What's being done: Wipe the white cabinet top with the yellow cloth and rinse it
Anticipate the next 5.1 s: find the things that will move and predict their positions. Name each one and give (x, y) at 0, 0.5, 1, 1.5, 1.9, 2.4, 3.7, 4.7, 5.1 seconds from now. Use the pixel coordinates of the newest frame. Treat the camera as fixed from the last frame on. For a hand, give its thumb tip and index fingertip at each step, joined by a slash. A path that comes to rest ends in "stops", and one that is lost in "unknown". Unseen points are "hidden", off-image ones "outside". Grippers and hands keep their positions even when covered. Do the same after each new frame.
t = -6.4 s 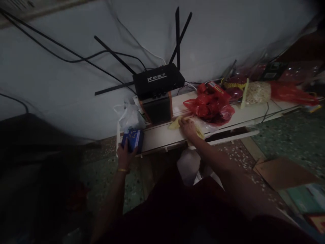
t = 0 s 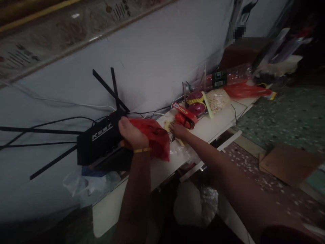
yellow cloth: (172, 129) (170, 128) (169, 129) (175, 138) (180, 145) (172, 131) stops
flat red and orange box: (185, 113) (185, 113) (185, 113) (185, 113) (185, 113) (185, 113) hidden (147, 126) (144, 124)
small red and black packet: (185, 121) (185, 121) (185, 121) (185, 121) (170, 117) (158, 127) stops

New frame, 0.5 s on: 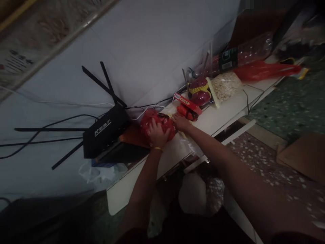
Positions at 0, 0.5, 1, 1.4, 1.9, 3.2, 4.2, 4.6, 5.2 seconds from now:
yellow cloth: (173, 120) (171, 122) (178, 130) (183, 137) (174, 123) (172, 124) (173, 124) (173, 122) (171, 107)
flat red and orange box: (188, 104) (188, 104) (188, 104) (188, 104) (188, 104) hidden (148, 119) (145, 118) (155, 126)
small red and black packet: (186, 113) (186, 113) (186, 113) (170, 109) (159, 120) stops
left hand: (165, 127)/(159, 124) (158, 132)/(154, 125) (182, 120)/(183, 117) (171, 110)/(173, 104) (155, 115)/(154, 107) unknown

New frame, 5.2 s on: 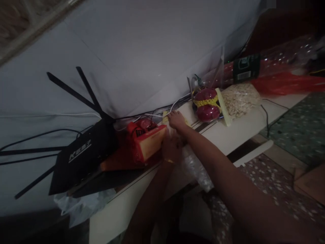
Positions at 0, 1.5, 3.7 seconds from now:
yellow cloth: (172, 118) (183, 156) (189, 141)
flat red and orange box: (151, 142) (139, 131) (170, 143)
left hand: (180, 143)/(174, 130) (152, 143)/(148, 132) (167, 158)/(162, 146)
right hand: (170, 118)/(169, 116) (173, 155)/(168, 150) (194, 139)/(190, 132)

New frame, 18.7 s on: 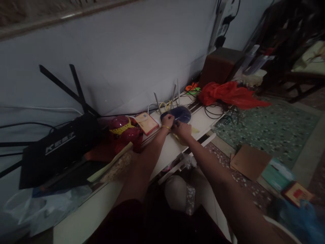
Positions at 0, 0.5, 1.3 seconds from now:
yellow cloth: (186, 134) (204, 151) (277, 225)
dark blue router with white antennas: (177, 115) (176, 117) (179, 124)
left hand: (172, 117)/(174, 118) (174, 126)/(169, 119) (216, 171)/(218, 162)

